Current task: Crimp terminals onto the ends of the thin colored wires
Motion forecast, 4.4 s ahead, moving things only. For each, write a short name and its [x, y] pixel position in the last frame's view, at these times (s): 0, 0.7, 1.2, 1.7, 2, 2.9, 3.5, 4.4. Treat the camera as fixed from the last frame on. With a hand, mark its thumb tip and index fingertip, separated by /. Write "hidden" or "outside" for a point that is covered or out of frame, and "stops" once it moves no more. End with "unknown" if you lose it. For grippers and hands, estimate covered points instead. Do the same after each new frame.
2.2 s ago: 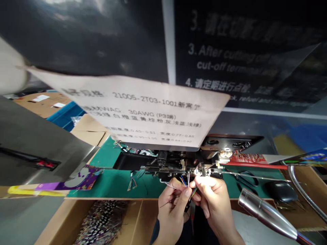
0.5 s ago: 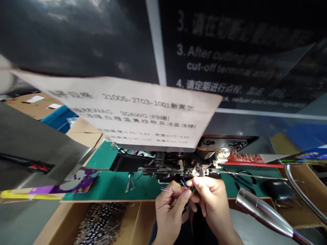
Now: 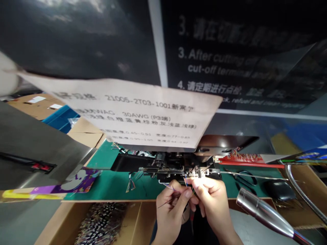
colored wire harness with black sleeves: [191, 202] [191, 201] [191, 203] [191, 201] [191, 202] [190, 197] [192, 199] [205, 223]
left hand: [188, 188]/[186, 199] [189, 187]/[189, 196] [190, 189]/[187, 199] [188, 187]/[188, 199] [188, 188]/[189, 196] [185, 186]/[186, 197] [189, 190]/[188, 200] [206, 223]/[201, 231]
right hand: [191, 179]/[183, 187] [194, 176]/[187, 187] [189, 181]/[183, 190] [192, 179]/[185, 187] [194, 179]/[187, 190] [194, 176]/[186, 185] [194, 176]/[185, 190] [194, 244]/[198, 237]

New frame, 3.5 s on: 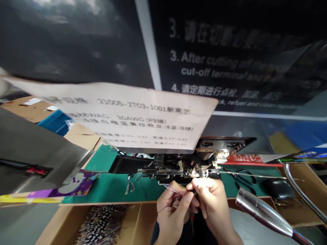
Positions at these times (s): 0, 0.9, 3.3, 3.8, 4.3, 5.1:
colored wire harness with black sleeves: [192, 200] [205, 223] hidden hidden hidden hidden
colored wire harness with black sleeves: [129, 185] [129, 185] [129, 185] [127, 179] [151, 225] [181, 243]
left hand: [189, 191]/[188, 201] [206, 224]/[202, 232] unknown
right hand: [193, 177]/[185, 191] [195, 244]/[198, 238] unknown

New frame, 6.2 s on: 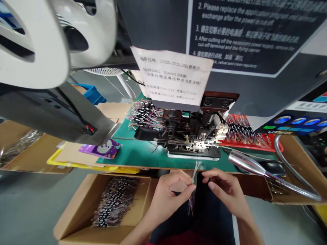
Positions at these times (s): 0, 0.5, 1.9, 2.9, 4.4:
colored wire harness with black sleeves: [193, 187] [193, 186] [192, 185] [192, 190] [194, 173]
left hand: [194, 184]/[190, 190] [195, 183]/[192, 186] [192, 178]/[185, 182] [194, 183]/[192, 187] [194, 158]/[193, 164]
right hand: [203, 184]/[199, 178] [196, 181]/[195, 189] [196, 173]/[192, 169] [192, 179]/[191, 186] [197, 152]/[191, 158]

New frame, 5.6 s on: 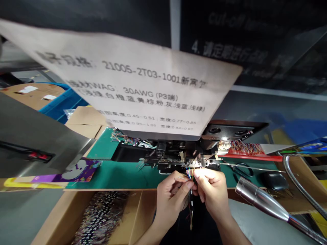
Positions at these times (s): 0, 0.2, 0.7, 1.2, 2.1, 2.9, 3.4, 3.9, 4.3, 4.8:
right hand: [193, 169]/[190, 187] [195, 167]/[188, 181] [194, 165]/[187, 180] [195, 167]/[187, 179] [192, 170]/[185, 177] [194, 166]/[186, 180] [195, 168]/[186, 180] [194, 167]/[185, 178] [194, 169]/[186, 180] [194, 166]/[186, 181]

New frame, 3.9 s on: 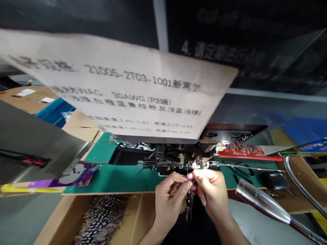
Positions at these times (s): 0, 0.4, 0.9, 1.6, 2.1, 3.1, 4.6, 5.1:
right hand: [194, 169]/[185, 180] [193, 171]/[185, 182] [194, 168]/[186, 183] [192, 173]/[185, 180] [194, 168]/[186, 181] [193, 168]/[185, 180] [191, 176]/[182, 176] [194, 168]/[184, 181]

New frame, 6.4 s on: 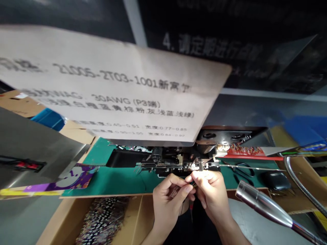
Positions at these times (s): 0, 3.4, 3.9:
colored wire harness with black sleeves: hidden [141, 169] [150, 172]
right hand: [192, 169]/[184, 183] [159, 191]/[155, 183] [176, 195]/[175, 181]

